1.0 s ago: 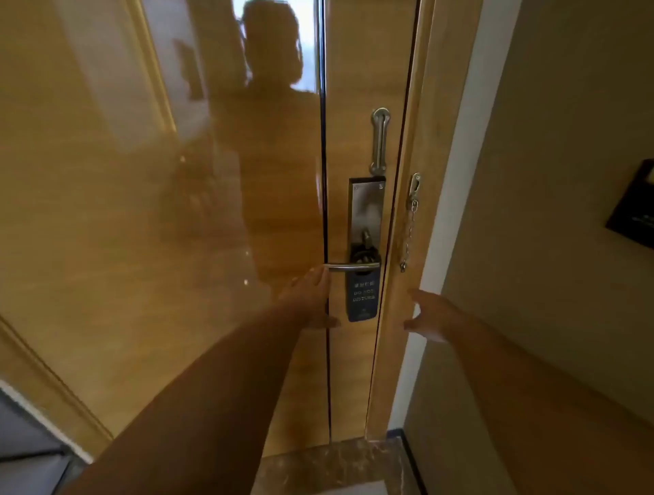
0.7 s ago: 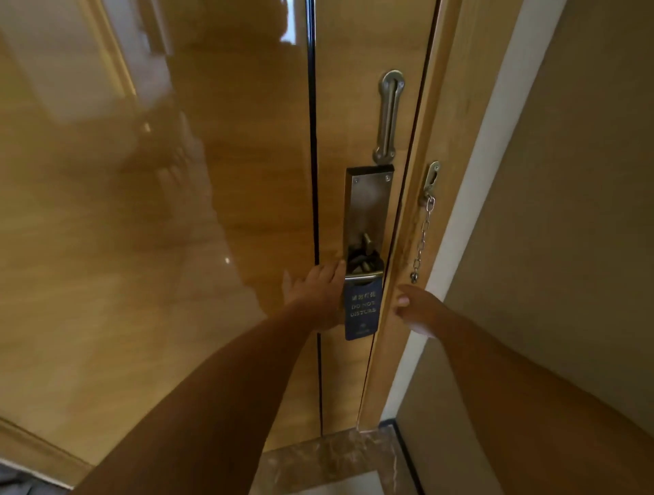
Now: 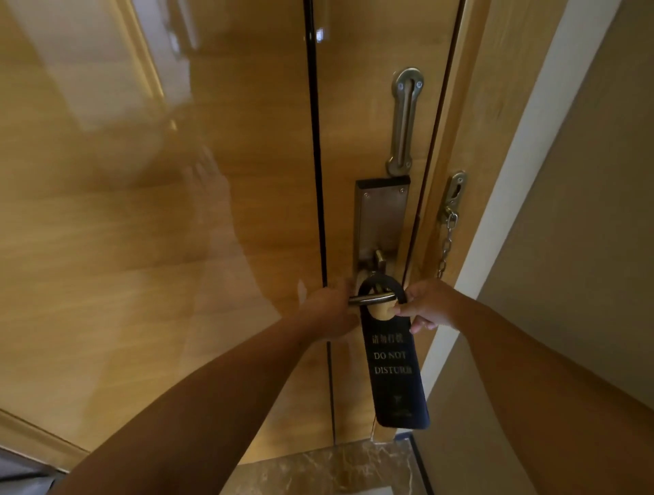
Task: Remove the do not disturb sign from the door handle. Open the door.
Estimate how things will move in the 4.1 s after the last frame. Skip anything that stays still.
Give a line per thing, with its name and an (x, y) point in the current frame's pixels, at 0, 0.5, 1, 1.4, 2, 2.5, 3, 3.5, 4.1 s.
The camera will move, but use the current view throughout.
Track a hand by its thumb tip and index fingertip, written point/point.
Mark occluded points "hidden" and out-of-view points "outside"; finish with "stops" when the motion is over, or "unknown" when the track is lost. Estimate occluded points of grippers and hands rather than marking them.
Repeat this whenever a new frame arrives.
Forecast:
dark blue do not disturb sign: (392, 357) (292, 388) (431, 405) (442, 382) (431, 421) outside outside hidden hidden
glossy wooden door: (230, 230) (230, 230) (261, 223) (252, 246) (232, 269) (168, 407) outside hidden hidden
left hand: (354, 313)/(355, 290) (312, 257)/(305, 284) (401, 303)/(387, 308) (394, 300)/(377, 321) (405, 381)/(396, 402) outside unknown
right hand: (390, 312)/(401, 314) (296, 362)/(299, 359) (434, 345)/(434, 353) (453, 334)/(447, 340) (440, 359)/(430, 361) outside outside unknown

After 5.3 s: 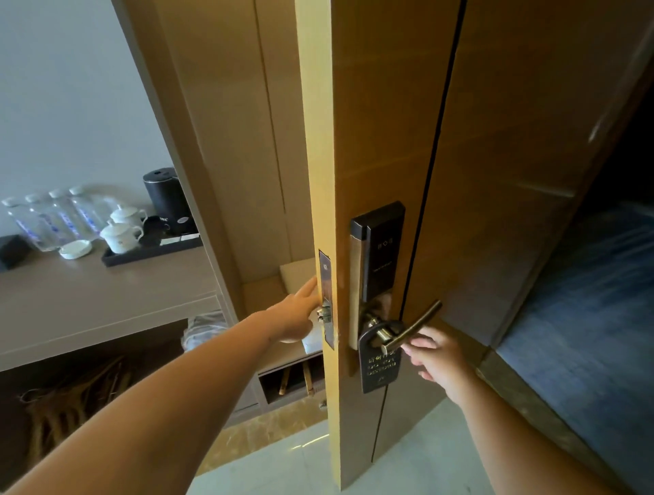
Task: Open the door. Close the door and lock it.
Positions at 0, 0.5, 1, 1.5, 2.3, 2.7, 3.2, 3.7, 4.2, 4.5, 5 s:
glossy wooden door: (429, 225) (467, 248) outside outside outside outside outside outside outside outside outside
left hand: (309, 318)/(338, 287) (346, 356)/(391, 328) (471, 425)/(531, 403) (652, 487)/outside outside outside outside outside outside outside outside
right hand: (401, 343)/(407, 331) (484, 396)/(477, 377) outside outside outside outside outside outside outside outside outside

